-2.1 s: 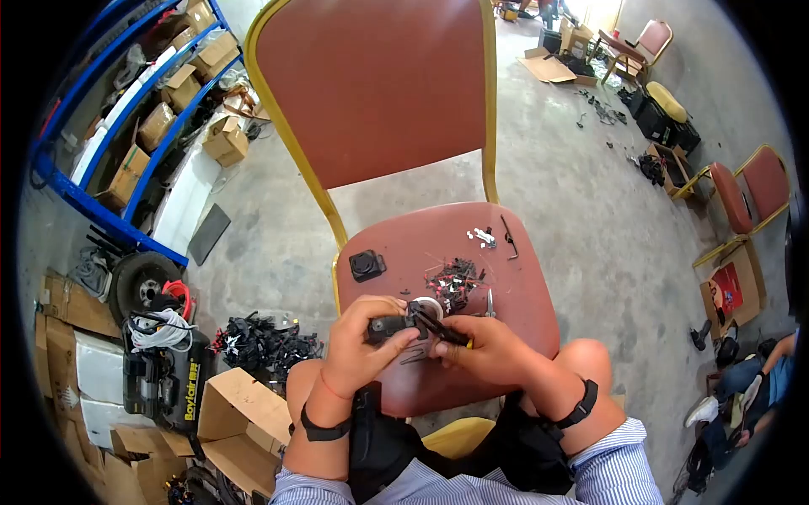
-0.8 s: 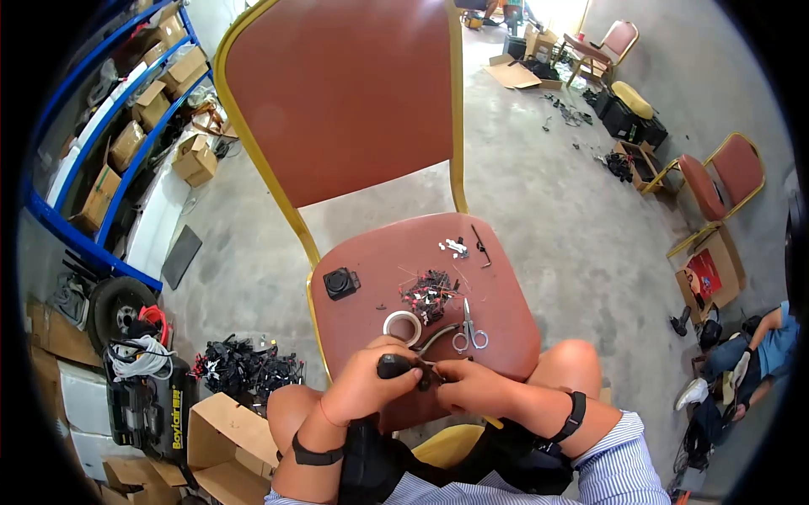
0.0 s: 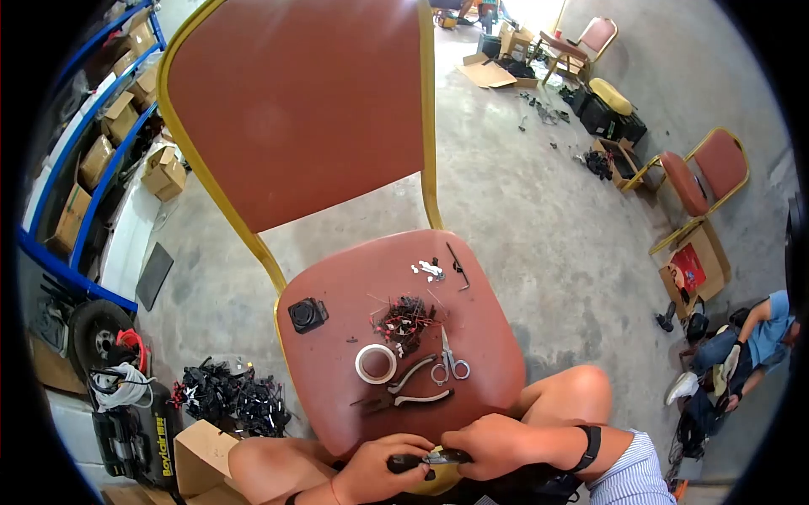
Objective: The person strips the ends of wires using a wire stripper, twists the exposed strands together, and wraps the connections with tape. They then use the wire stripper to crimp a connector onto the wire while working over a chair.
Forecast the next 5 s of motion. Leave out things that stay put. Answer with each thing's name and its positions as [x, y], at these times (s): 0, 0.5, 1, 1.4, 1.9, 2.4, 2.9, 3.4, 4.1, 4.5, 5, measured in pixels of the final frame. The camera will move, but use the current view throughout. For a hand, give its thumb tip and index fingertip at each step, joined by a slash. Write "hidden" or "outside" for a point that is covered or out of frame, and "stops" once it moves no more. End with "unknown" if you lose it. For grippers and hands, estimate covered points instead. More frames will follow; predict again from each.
black plastic switch housing: [407, 463] [410, 474] [400, 457] [392, 464] [363, 460] [349, 428] [364, 410] [369, 408] [372, 394] [361, 390] [360, 381]
yellow-handled wire stripper: [455, 457] [457, 466] [447, 451] [444, 457] [465, 402] [441, 351] [446, 350] [446, 346] [455, 356] [440, 364] [426, 367]
left hand: [427, 468]/[432, 455] [431, 482]/[431, 470] [425, 467]/[424, 455] [418, 475]/[418, 463] [383, 460]/[392, 451] [369, 428]/[375, 411] [385, 411]/[388, 392] [389, 409]/[391, 392] [397, 404]/[373, 361] [384, 393]/[356, 367] [380, 392]/[356, 362]
right hand: [461, 466]/[454, 449] [469, 468]/[468, 453] [466, 455]/[465, 438] [461, 457]/[453, 440] [464, 411]/[457, 394] [430, 363]/[443, 349] [440, 359]/[444, 343] [439, 361]/[445, 344] [455, 345]/[428, 329] [443, 392]/[412, 347] [443, 382]/[415, 338]

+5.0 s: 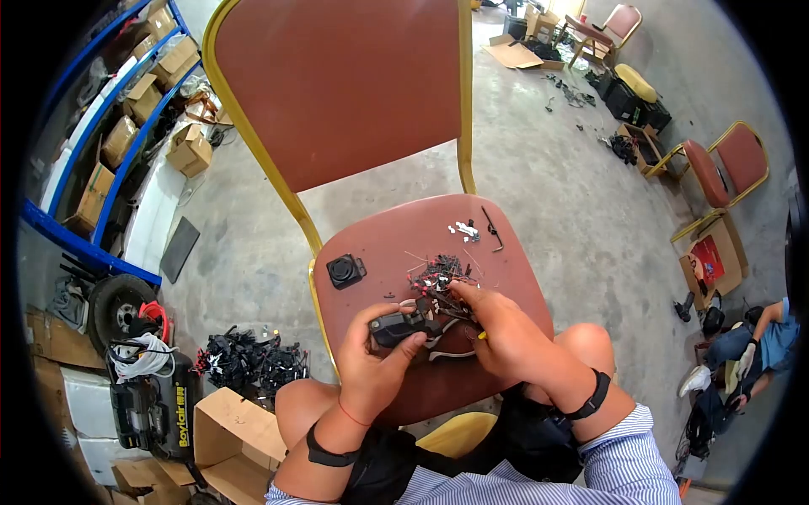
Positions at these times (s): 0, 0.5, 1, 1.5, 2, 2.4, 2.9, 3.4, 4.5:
right hand: [481, 334]/[456, 287] [484, 324]/[463, 286] [481, 324]/[462, 288] [484, 325]/[465, 289] [481, 331]/[468, 303] [481, 340]/[465, 304] [482, 333]/[464, 298] [480, 335]/[462, 300] [480, 337]/[466, 311]

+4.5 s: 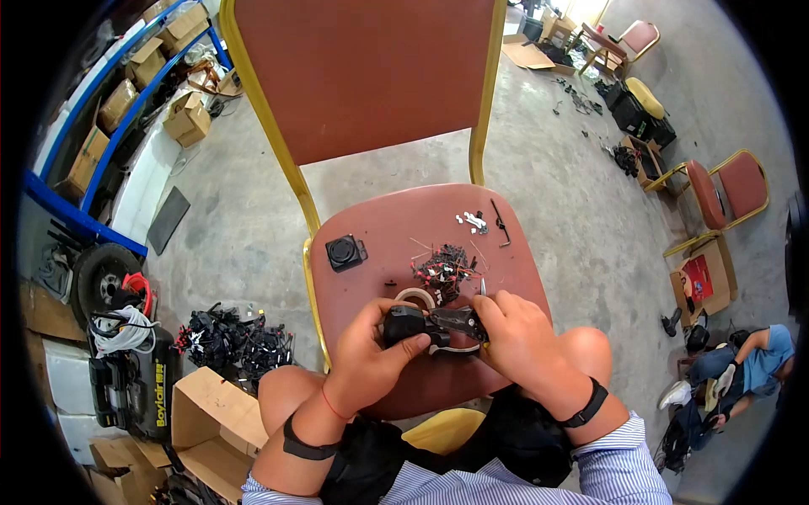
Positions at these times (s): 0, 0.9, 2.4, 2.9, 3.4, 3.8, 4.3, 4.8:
black plastic switch housing: [411, 324] [391, 395] [441, 345] [455, 336] [435, 312] [418, 307] [409, 312] [398, 302]
yellow-handled wire stripper: [473, 323] [457, 372] [505, 287] [496, 283] [513, 275] [485, 300] [475, 302] [461, 299]
left hand: [428, 341]/[414, 310] [402, 409]/[393, 386] [446, 360]/[447, 334] [462, 354]/[467, 328] [445, 323]/[444, 294] [429, 321]/[423, 290] [422, 325]/[422, 294] [413, 314]/[410, 285]
right hand: [487, 333]/[476, 304] [470, 365]/[464, 352] [525, 296]/[520, 274] [511, 283]/[507, 257] [522, 289]/[522, 260] [505, 303]/[495, 271] [497, 309]/[489, 272] [479, 309]/[477, 290]

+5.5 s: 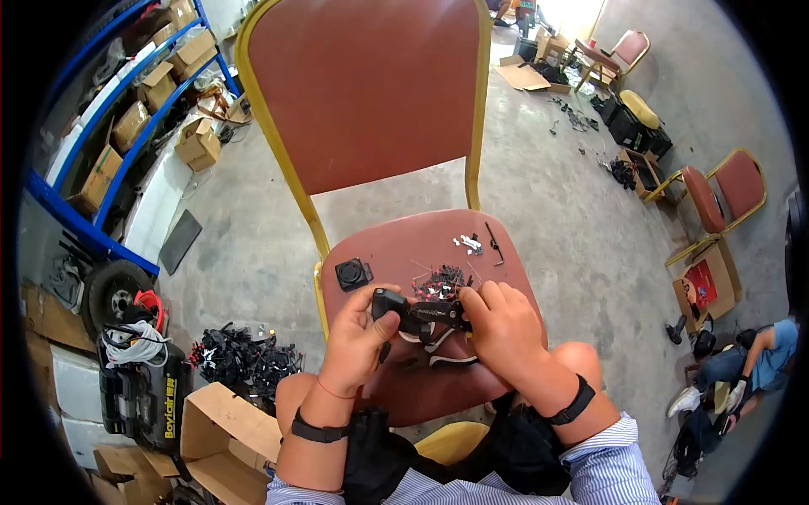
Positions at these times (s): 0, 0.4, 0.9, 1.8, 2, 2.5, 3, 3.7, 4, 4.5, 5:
black plastic switch housing: [396, 309] [403, 310] [407, 307] [405, 312] [404, 309] [404, 309] [372, 290] [407, 312] [414, 312] [401, 310] [400, 309]
yellow-handled wire stripper: [455, 313] [478, 303] [465, 302] [462, 308] [458, 308] [456, 310] [459, 305] [465, 326] [467, 328] [459, 334] [452, 348]
left hand: [397, 313]/[399, 287] [399, 310]/[406, 294] [415, 316]/[406, 287] [414, 321]/[407, 291] [412, 318]/[405, 288] [412, 316]/[405, 287] [368, 282]/[366, 268] [398, 298]/[404, 289] [413, 303]/[414, 292] [395, 302]/[390, 291] [395, 304]/[385, 289]
right hand: [473, 316]/[468, 301] [471, 313]/[472, 287] [482, 316]/[465, 289] [482, 312]/[473, 281] [476, 315]/[471, 288] [475, 317]/[470, 295] [476, 318]/[471, 302] [455, 341]/[468, 321] [462, 345]/[470, 320] [456, 350]/[469, 328] [460, 362]/[453, 336]

